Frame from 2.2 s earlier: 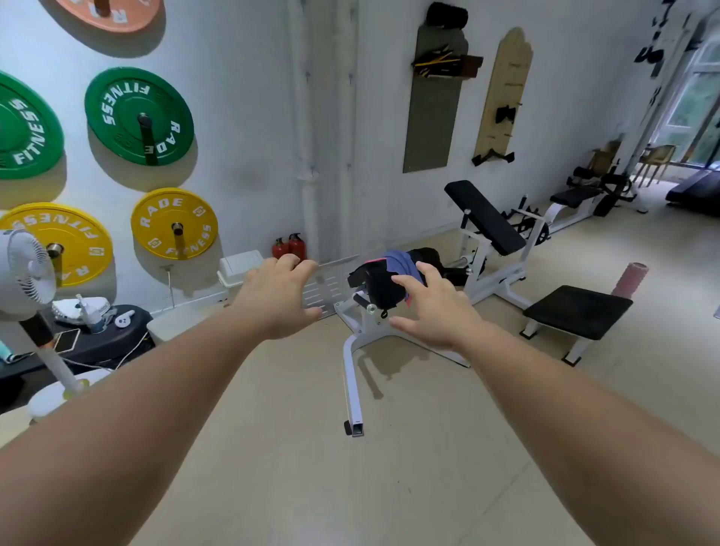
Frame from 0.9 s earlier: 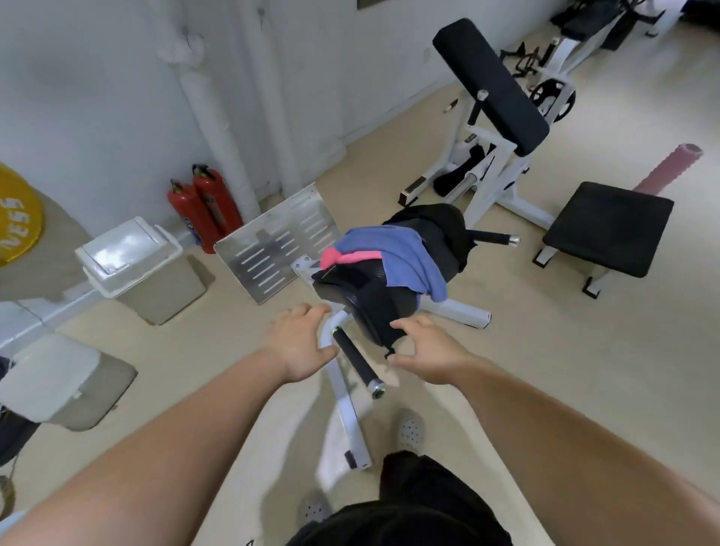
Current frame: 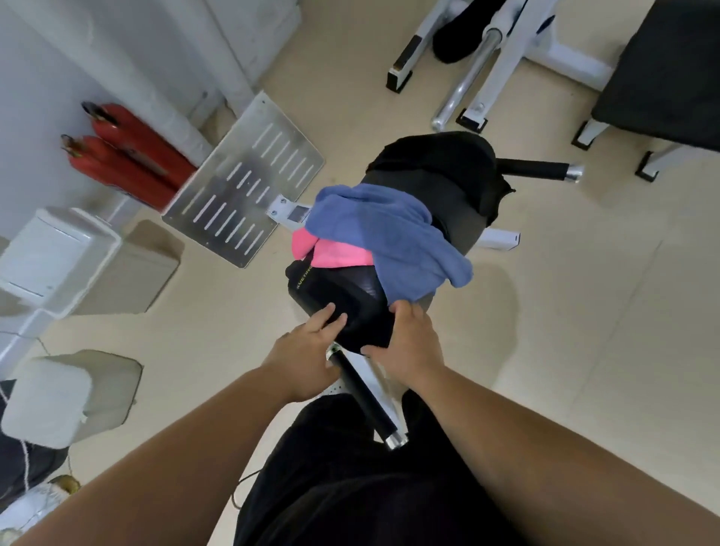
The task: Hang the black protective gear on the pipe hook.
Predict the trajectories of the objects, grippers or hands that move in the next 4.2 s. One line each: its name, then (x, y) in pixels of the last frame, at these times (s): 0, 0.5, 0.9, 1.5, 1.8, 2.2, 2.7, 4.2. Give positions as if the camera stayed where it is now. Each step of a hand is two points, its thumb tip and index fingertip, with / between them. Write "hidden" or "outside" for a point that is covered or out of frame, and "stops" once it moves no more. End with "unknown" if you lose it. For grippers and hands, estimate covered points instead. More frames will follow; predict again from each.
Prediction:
black protective wrap: (335, 302) (353, 311) (385, 318) (399, 252) (387, 258) (378, 276) (310, 301) outside
black protective wrap: (444, 163) (444, 163) (444, 163) (441, 162) (437, 165) (446, 174) (437, 117) (287, 531)
left hand: (336, 364)/(343, 311) (332, 365)/(345, 311) (380, 347)/(394, 288) (399, 244)/(396, 241) (383, 249)/(383, 243) (378, 265)/(372, 260) (285, 300)/(299, 296) outside
right hand: (362, 348)/(390, 313) (396, 364)/(408, 351) (415, 347)/(417, 345) (481, 188)/(493, 172) (468, 182)/(495, 161) (487, 212)/(498, 207) (483, 43)/(468, 30) outside

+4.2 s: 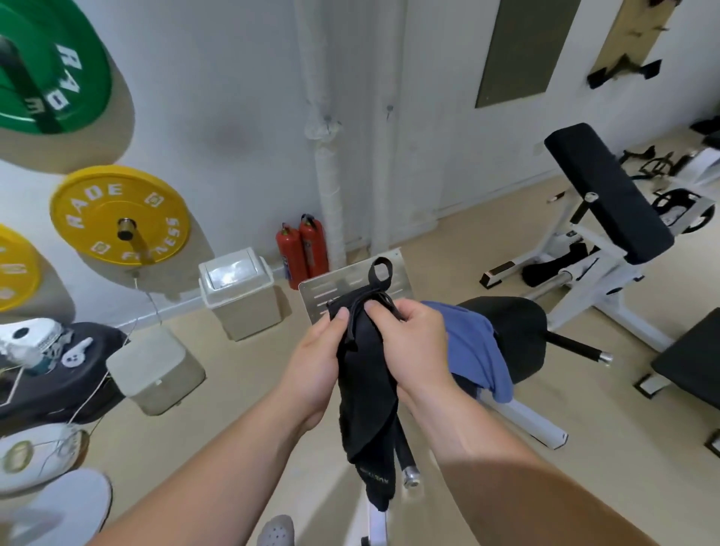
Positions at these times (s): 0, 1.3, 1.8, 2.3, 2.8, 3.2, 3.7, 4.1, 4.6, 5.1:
black protective wrap: (362, 394) (268, 284) (293, 231) (316, 213) (334, 202) (369, 191) (376, 190) (384, 185) (391, 186) (382, 188)
black protective wrap: (374, 388) (249, 261) (288, 206) (306, 187) (327, 178) (368, 174) (378, 177) (386, 177) (392, 180) (384, 184)
left hand: (345, 310)/(368, 306) (217, 200)/(224, 207) (266, 160)/(279, 158) (286, 133)/(299, 116) (325, 113)/(327, 117) (361, 114)/(360, 118) (379, 115)/(380, 122) (388, 126)/(387, 128) stops
right hand: (371, 302)/(378, 330) (243, 182)/(245, 179) (297, 147)/(296, 141) (311, 120)/(307, 111) (324, 111)/(326, 104) (363, 114)/(365, 108) (381, 123)/(380, 122) (392, 126)/(390, 124) (393, 123)/(391, 119) (387, 129)/(388, 125)

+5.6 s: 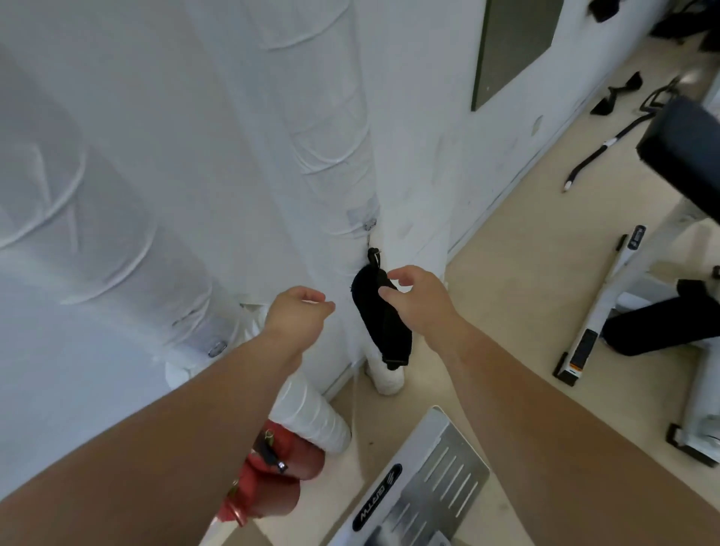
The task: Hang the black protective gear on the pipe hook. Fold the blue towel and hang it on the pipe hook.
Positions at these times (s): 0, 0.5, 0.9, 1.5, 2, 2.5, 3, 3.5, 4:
left hand: (332, 301)/(326, 298) (235, 486)/(232, 459) outside unknown
right hand: (382, 286)/(389, 273) (331, 498)/(349, 460) outside unknown

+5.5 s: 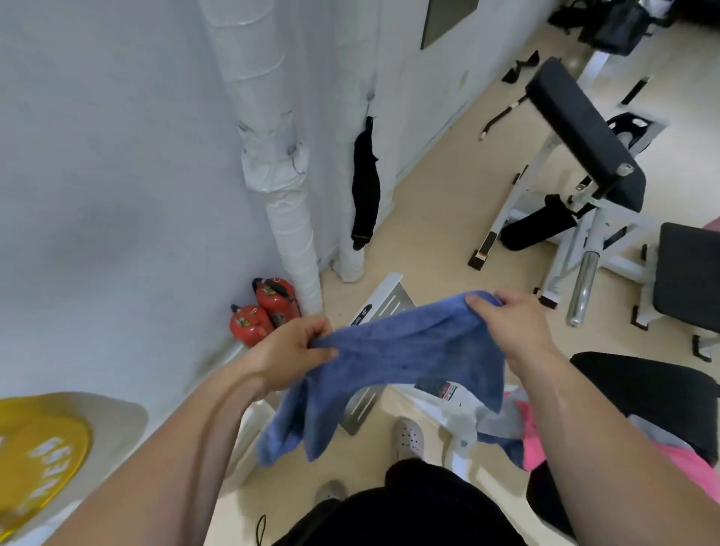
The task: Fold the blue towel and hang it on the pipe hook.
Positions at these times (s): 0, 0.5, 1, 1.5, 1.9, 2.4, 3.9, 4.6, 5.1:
blue towel: (388, 351) (412, 258) (396, 218) (349, 222) (283, 222) (231, 230) (341, 205) (416, 207) (422, 208)
left hand: (331, 351)/(320, 348) (392, 249)/(379, 245) (352, 255)/(339, 262) (307, 221)/(306, 236) (289, 212)/(299, 210) (237, 222)/(255, 219) (262, 189)/(272, 206) (332, 187)/(342, 205) (388, 185)/(405, 188)
right hand: (469, 295)/(482, 314) (396, 237)/(400, 243) (429, 168)/(426, 176) (403, 197)/(398, 189) (302, 204)/(294, 198) (245, 226)/(248, 222) (414, 197)/(421, 210) (454, 175)/(461, 156) (398, 182)/(408, 152)

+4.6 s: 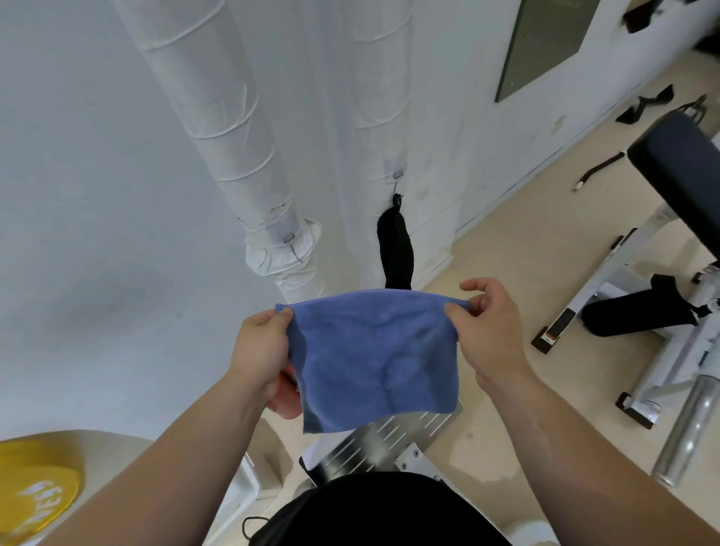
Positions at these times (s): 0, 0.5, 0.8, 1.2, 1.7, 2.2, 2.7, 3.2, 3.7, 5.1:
blue towel: (375, 358) (356, 387) (350, 388) (342, 354) (353, 337) (368, 348) (344, 282) (315, 294) (345, 337) (362, 313)
left hand: (288, 309)/(302, 327) (343, 325)/(367, 331) (345, 329)/(360, 328) (320, 309)/(339, 317) (308, 304)/(315, 265) (339, 291)/(384, 300) (303, 235)/(359, 228) (227, 264)/(260, 231) (278, 337)/(296, 301) (332, 325)/(308, 265)
right hand: (450, 307)/(460, 287) (348, 330)/(357, 302) (350, 346)/(350, 307) (377, 341)/(380, 328) (389, 279)/(392, 254) (419, 286)/(406, 299) (366, 340)/(362, 316) (391, 345)/(388, 331) (406, 329)/(387, 303) (399, 257)/(409, 226)

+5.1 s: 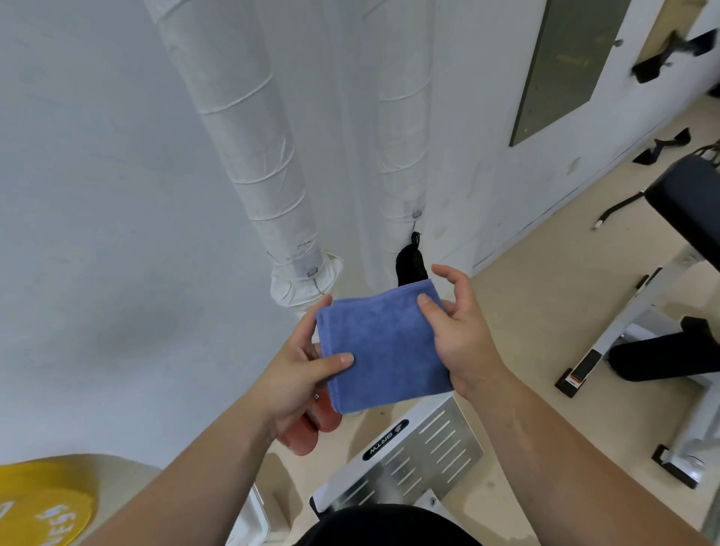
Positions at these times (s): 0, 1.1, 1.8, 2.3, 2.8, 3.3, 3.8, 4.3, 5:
blue towel: (382, 347) (350, 346) (329, 304) (313, 272) (315, 276) (314, 275) (314, 275) (317, 276) (322, 275)
left hand: (354, 358)/(332, 299) (335, 358)/(335, 342) (327, 327)/(314, 290) (310, 294)/(296, 278) (314, 295)/(293, 289) (295, 302)/(308, 271) (311, 295)/(309, 272) (313, 314)/(311, 273) (323, 326)/(303, 275)
right hand: (419, 294)/(429, 265) (378, 356)/(377, 335) (347, 299)/(342, 298) (328, 285)/(330, 268) (324, 289)/(330, 271) (326, 283)/(322, 257) (321, 285)/(323, 260) (337, 298)/(326, 258) (350, 320)/(344, 269)

